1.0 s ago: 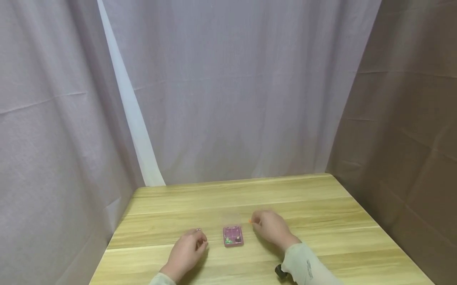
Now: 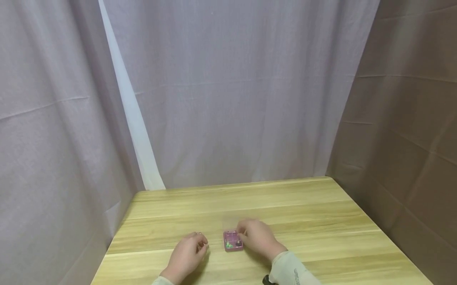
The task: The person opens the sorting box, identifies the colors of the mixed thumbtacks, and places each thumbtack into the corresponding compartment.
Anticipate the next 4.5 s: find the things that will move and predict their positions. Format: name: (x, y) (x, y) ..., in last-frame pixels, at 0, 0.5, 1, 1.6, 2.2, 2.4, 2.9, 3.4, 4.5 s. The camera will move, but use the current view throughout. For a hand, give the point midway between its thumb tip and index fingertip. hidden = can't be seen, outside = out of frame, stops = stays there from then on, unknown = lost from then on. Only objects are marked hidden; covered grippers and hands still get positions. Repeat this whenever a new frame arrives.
orange thumbtack: (250, 225) (250, 225) (250, 225) (250, 225) (251, 226) (251, 226) (243, 231) (236, 234) (236, 235)
left hand: (216, 244) (216, 245) (215, 245) (215, 245) (214, 244) (214, 245) (214, 244) (212, 243) (207, 234)

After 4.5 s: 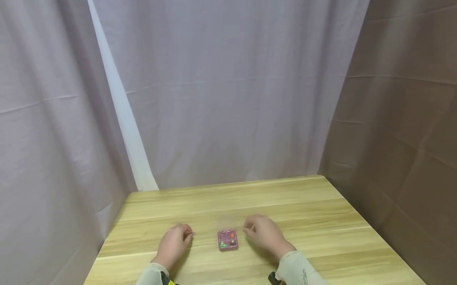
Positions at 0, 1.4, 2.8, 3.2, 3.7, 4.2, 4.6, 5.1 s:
pale purple thumbtack: (193, 234) (215, 232) (223, 235) stops
pale purple thumbtack: (191, 234) (191, 234) (191, 234) (191, 234) (194, 235) (204, 234) (218, 233) (223, 235)
left hand: (201, 234) (222, 232) (207, 234) (202, 235) (203, 234) (213, 235) (226, 234) (230, 235)

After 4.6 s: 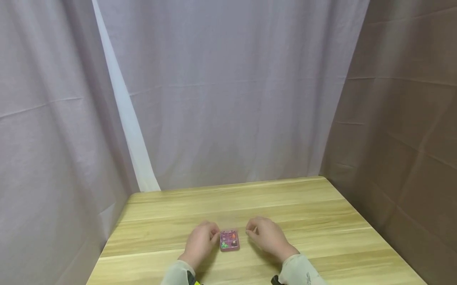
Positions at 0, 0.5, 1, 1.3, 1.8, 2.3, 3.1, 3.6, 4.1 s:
left hand: (227, 234) (231, 235) (223, 231) (224, 225) (228, 221) (227, 220) (227, 228) (229, 237) (228, 242)
right hand: (254, 231) (255, 231) (253, 230) (251, 228) (245, 224) (242, 220) (243, 226) (242, 233) (242, 239)

